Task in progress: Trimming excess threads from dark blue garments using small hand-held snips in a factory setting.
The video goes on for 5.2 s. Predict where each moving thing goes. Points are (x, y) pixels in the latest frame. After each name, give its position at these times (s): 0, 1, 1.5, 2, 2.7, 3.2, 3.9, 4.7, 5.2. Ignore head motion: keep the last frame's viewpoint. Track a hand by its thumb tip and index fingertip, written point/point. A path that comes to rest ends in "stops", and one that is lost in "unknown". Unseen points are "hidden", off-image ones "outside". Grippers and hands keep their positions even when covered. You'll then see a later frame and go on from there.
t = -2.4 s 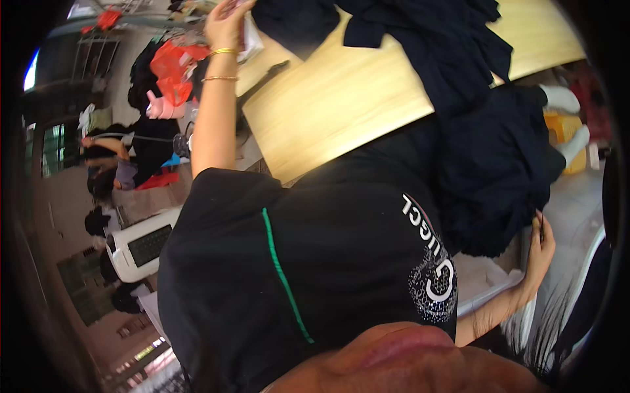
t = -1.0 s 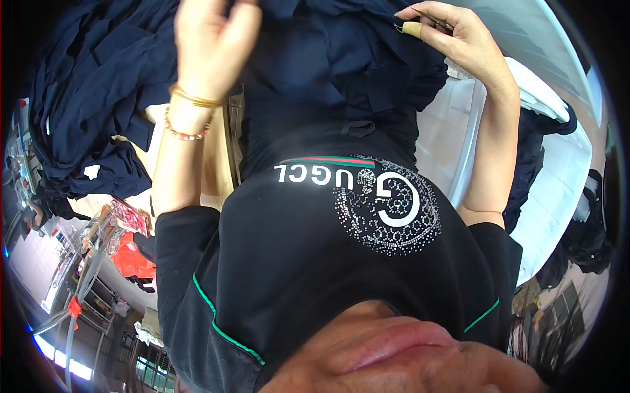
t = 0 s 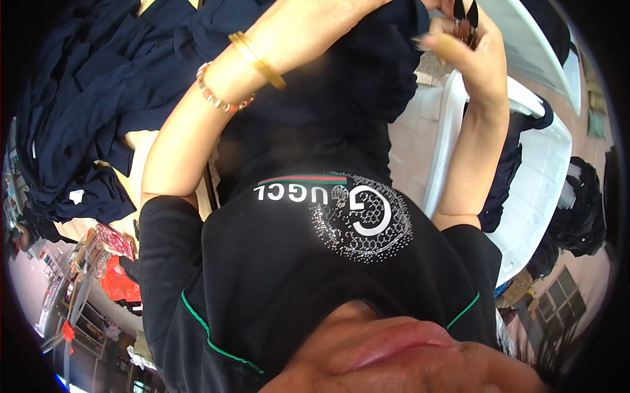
small black thread snips: (466, 22) (412, 6) (413, 8) (394, 9) outside (544, 52) (402, 12) (437, 6) (489, 45)
dark blue garment: (335, 59) (341, 51) (340, 54) (337, 53) (339, 54) (376, 33) (338, 54) (360, 58) (302, 26)
left hand: outside outside outside outside outside (348, 4)/outside (342, 16)/(371, 5) (365, 21)/outside (383, 30)/(379, 7)
right hand: (413, 28)/outside (402, 13)/outside (395, 11)/outside (371, 17)/outside (382, 8)/outside (512, 35)/(508, 19) (389, 25)/outside (417, 16)/outside (451, 29)/(459, 31)

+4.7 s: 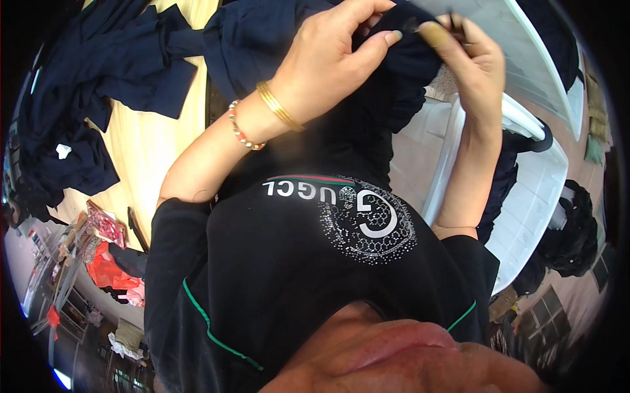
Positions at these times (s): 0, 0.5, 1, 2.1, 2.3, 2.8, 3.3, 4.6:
small black thread snips: (455, 28) (500, 72) (504, 32) (420, 35) (419, 31) (460, 44) (487, 55) (484, 49)
dark blue garment: (374, 69) (325, 34) (360, 68) (342, 66) (345, 64) (113, 78) (92, 67) (92, 67)
dark blue garment: hidden hidden hidden hidden hidden (359, 81) (359, 81) (345, 59)
left hand: (386, 35)/(385, 12) (401, 45)/(401, 23) (396, 52)/(403, 33) (379, 26)/(393, 14) (380, 24)/(395, 14) unknown
right hand: (434, 35)/(431, 17) (468, 53)/(474, 56) (482, 18)/(475, 19) (409, 41)/(407, 6) (413, 31)/(413, 13) unknown

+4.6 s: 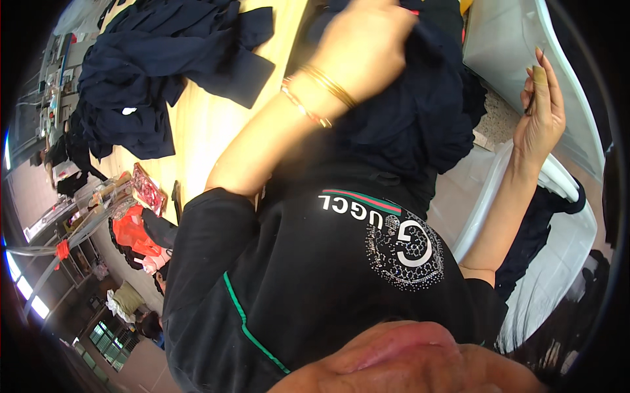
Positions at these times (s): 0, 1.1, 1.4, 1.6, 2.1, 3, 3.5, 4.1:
small black thread snips: (532, 98) (491, 76) (493, 92) (523, 74) (541, 83) (512, 61) (479, 72) (476, 73)
dark blue garment: (408, 88) (409, 93) (421, 115) (425, 90) (449, 108) (407, 80) (411, 94) (408, 97)
left hand: (395, 37)/(401, 32) (427, 50)/(429, 39) (473, 87)/(490, 61) (415, 52)/(425, 34) (461, 102)/(454, 35) (411, 19)/(431, 26) (433, 30)/(451, 40) (434, 35)/(447, 53)
right hand: (540, 72)/(538, 53) (457, 81)/(475, 33) (461, 89)/(474, 65) (494, 65)/(491, 53) (526, 76)/(517, 57) (510, 62)/(505, 44) (463, 79)/(472, 44) (464, 81)/(468, 48)

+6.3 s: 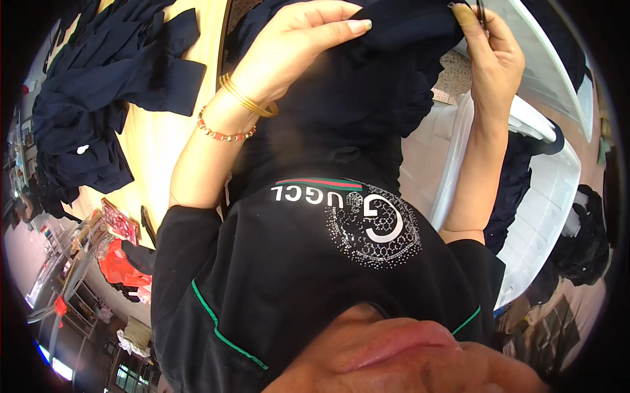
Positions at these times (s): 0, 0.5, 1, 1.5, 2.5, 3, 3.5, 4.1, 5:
small black thread snips: (481, 18) (414, 31) (499, 59) (491, 53) hidden hidden (523, 72) (508, 55) (478, 35)
dark blue garment: (369, 64) (347, 77) (286, 62) (92, 76) stops
dark blue garment: hidden hidden hidden (346, 62) (318, 54) (328, 54) (388, 40) (292, 63) (314, 48)
left hand: (363, 26)/(384, 26) (342, 31)/(357, 14) unknown
right hand: (452, 21)/(452, 8) (394, 38)/(393, 1) (507, 19)/outside (496, 11)/outside (488, 0)/outside (496, 2)/outside (569, 63)/(562, 46) (531, 21)/(523, 6) (471, 5)/outside

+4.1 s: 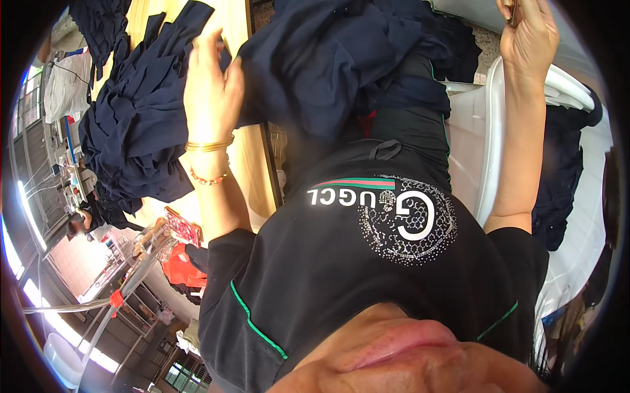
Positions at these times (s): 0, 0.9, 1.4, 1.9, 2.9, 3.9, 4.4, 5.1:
small black thread snips: (515, 14) (476, 0) outside outside outside (420, 5) (420, 6) (447, 20)
dark blue garment: (320, 69) (345, 50) (338, 45) (347, 58) (343, 51) (349, 46) (352, 44) (359, 45)
left hand: (236, 57)/(224, 30) outside outside (330, 40)/(335, 17) outside unknown

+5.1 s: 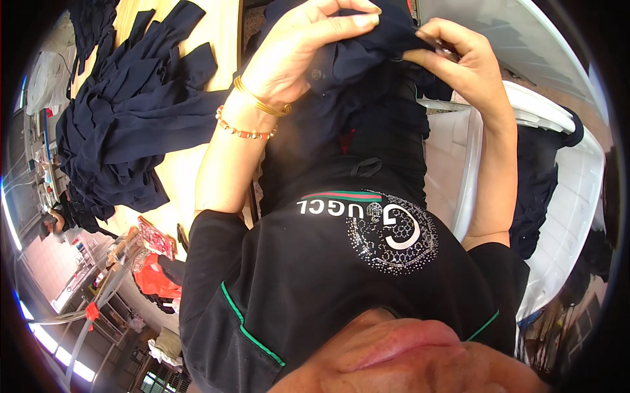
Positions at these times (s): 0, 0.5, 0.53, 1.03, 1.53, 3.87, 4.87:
small black thread snips: (443, 49) (479, 30) (473, 29) (431, 43) (433, 48) hidden hidden
dark blue garment: (349, 64) (354, 58) (353, 58) (353, 71) (335, 76) (134, 101) (134, 101)
dark blue garment: hidden hidden hidden hidden hidden (350, 70) (362, 78)
left hand: (360, 17)/(368, 10) (322, 23)/(342, 11) (322, 22)/(343, 10) (349, 30)/(369, 19) (368, 34)/(379, 23) (320, 36)/(301, 6) (343, 53)/(336, 40)
right hand: (422, 56)/(424, 39) (450, 29)/(451, 15) (446, 27)/(445, 7) (411, 53)/(399, 13) (413, 48)/(410, 36) (512, 21)/outside (452, 9)/outside

